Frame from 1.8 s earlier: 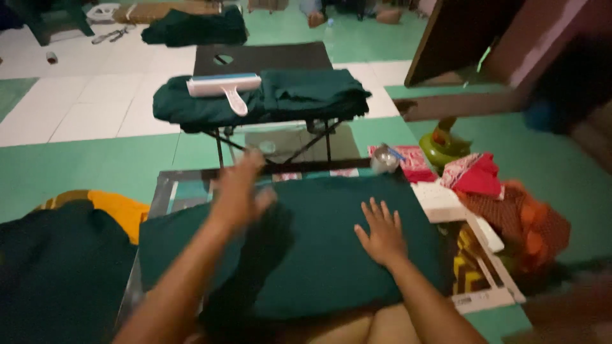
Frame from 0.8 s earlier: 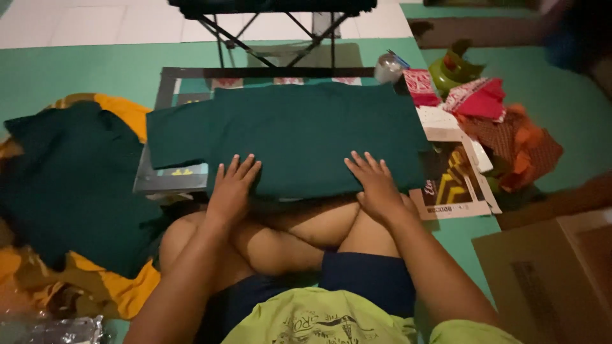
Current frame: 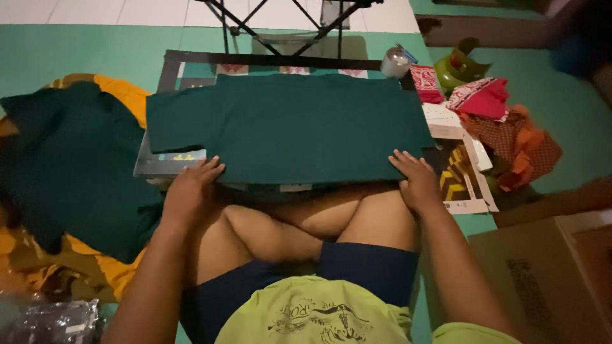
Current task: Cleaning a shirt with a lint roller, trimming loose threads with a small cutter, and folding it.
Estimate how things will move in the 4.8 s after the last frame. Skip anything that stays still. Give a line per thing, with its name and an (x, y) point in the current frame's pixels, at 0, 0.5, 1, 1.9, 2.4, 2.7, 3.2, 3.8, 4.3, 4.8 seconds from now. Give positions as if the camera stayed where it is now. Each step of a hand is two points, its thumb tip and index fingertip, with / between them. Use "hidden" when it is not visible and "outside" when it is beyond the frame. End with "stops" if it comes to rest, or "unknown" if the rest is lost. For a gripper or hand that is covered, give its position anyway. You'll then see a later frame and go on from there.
dark green T-shirt: (296, 130) (301, 128) (299, 120) (300, 124) (296, 129) (298, 132) (298, 131) (297, 130) (266, 113) (240, 120)
left hand: (217, 190)/(224, 167) (202, 185)/(210, 163) (187, 165)/(196, 144) (387, 197)/(400, 178) (385, 195)/(404, 178) (399, 191)/(406, 178) (412, 188)/(403, 184) (410, 177)/(403, 176) (300, 140)/(300, 139) (211, 151)/(208, 155)
right hand: (406, 180)/(387, 157) (416, 180)/(401, 160) (408, 174)/(401, 170) (409, 100)/(418, 90) (396, 97)/(402, 91) (399, 93)/(404, 94) (401, 89)/(404, 93) (403, 90)/(406, 89) (308, 39)/(308, 29) (235, 56)/(238, 57)

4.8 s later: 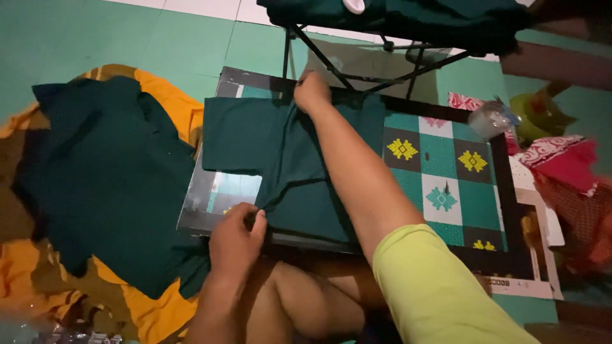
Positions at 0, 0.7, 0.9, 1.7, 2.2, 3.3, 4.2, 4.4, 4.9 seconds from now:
dark green T-shirt: (296, 167) (303, 167) (347, 183) (370, 180) (386, 183) (370, 183) (376, 182) (366, 181) (353, 203)
left hand: (263, 213)/(259, 213) (264, 221)/(258, 210) (306, 235)/(305, 223) (335, 244)/(337, 238) (338, 255)/(338, 248) (361, 163)/(348, 137) (343, 157)/(320, 133) (343, 157)/(321, 133) (328, 155)/(322, 125)
right hand: (299, 85)/(300, 84) (311, 105)/(310, 98) (355, 125)/(354, 115) (395, 160)/(408, 149) (305, 208)/(300, 188) (370, 141)/(372, 132) (429, 151)/(444, 129) (373, 133)/(368, 122) (371, 137)/(378, 135)

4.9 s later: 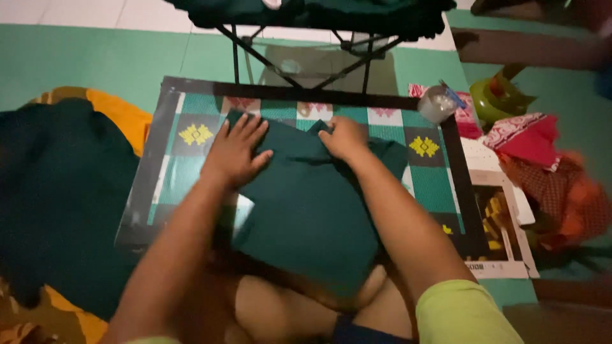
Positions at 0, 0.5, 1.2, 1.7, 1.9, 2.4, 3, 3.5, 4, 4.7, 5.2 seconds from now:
dark green T-shirt: (308, 201) (298, 191) (292, 194) (294, 195) (289, 196) (270, 182) (274, 178) (274, 174) (275, 171) (274, 165) (273, 166)
blue thread snips: (452, 94) (452, 94) (452, 94) (448, 88) (445, 97) (459, 92) (380, 164) (371, 162) (373, 159) (364, 177) (366, 171)
left hand: (273, 154)/(266, 125) (293, 128)/(286, 85) (252, 167)/(240, 144) (216, 222)/(209, 231) (209, 207)/(186, 202) (351, 172)/(351, 148) (348, 165)/(350, 159) (350, 157)/(354, 149) (351, 156)/(351, 155) (345, 152)/(345, 152) (345, 155)/(346, 153)
right hand: (321, 133)/(329, 130) (349, 159)/(357, 172) (328, 249)/(346, 214) (450, 103)/(455, 94) (442, 110)/(449, 99) (456, 97)/(461, 84) (366, 166)/(369, 156) (362, 163)/(366, 172) (363, 160)/(363, 169) (367, 166)/(352, 176) (362, 174)/(366, 166)

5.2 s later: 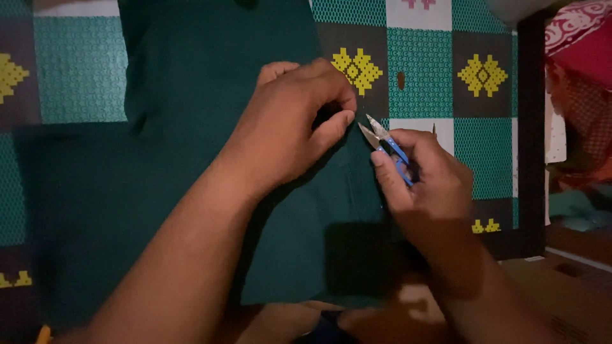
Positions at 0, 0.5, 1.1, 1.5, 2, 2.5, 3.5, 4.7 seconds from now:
blue thread snips: (385, 148) (385, 147) (388, 148) (385, 145) (386, 143) (381, 142) (379, 141) (417, 128)
left hand: (347, 120)/(350, 116) (347, 117)/(350, 114) (349, 117)/(350, 112) (352, 115)/(353, 111) (355, 116)/(356, 106) (354, 110)/(354, 110) (354, 115)/(355, 111) (361, 137)/(362, 97)
right hand: (379, 156)/(386, 136) (379, 154)/(387, 137) (380, 153)/(389, 137) (374, 149)/(386, 135) (371, 145)/(393, 107) (364, 149)/(383, 128) (362, 144)/(380, 130) (402, 131)/(417, 119)

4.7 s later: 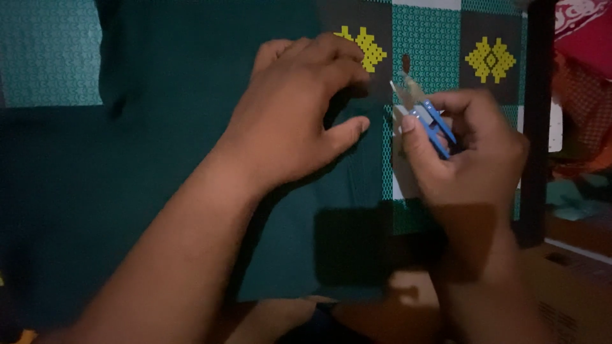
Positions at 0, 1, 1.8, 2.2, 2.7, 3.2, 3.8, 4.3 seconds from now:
blue thread snips: (424, 117) (386, 123) (387, 115) (386, 113) (384, 113) (424, 100) (413, 94) (410, 93)
left hand: (364, 126)/(366, 82) (353, 111)/(354, 98) (349, 106)/(352, 76) (347, 106)/(351, 80) (349, 108)/(351, 80) (348, 109)/(354, 76) (345, 125)/(350, 112) (348, 125)/(353, 98)
right hand: (408, 119)/(424, 106) (382, 135)/(391, 119) (375, 129)/(386, 110) (376, 126)/(385, 111) (375, 126)/(384, 111) (411, 104)/(419, 90) (411, 102)/(421, 82) (409, 106)/(424, 71)

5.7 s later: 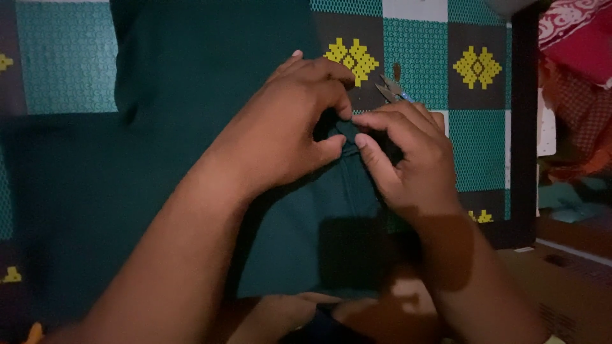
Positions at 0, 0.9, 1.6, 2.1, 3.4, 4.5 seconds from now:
dark green T-shirt: (191, 151) (189, 149) (184, 162) (243, 193) (241, 157) (244, 226)
left hand: (344, 141)/(349, 115) (348, 112)/(356, 99) (320, 95)/(337, 74) (232, 262)/(209, 192) (187, 40)/outside (185, 257)/(190, 216)
right hand: (360, 138)/(355, 119) (431, 104)/(443, 65) (332, 151)/(325, 137) (345, 146)/(333, 136) (273, 43)/outside (340, 178)/(332, 180)

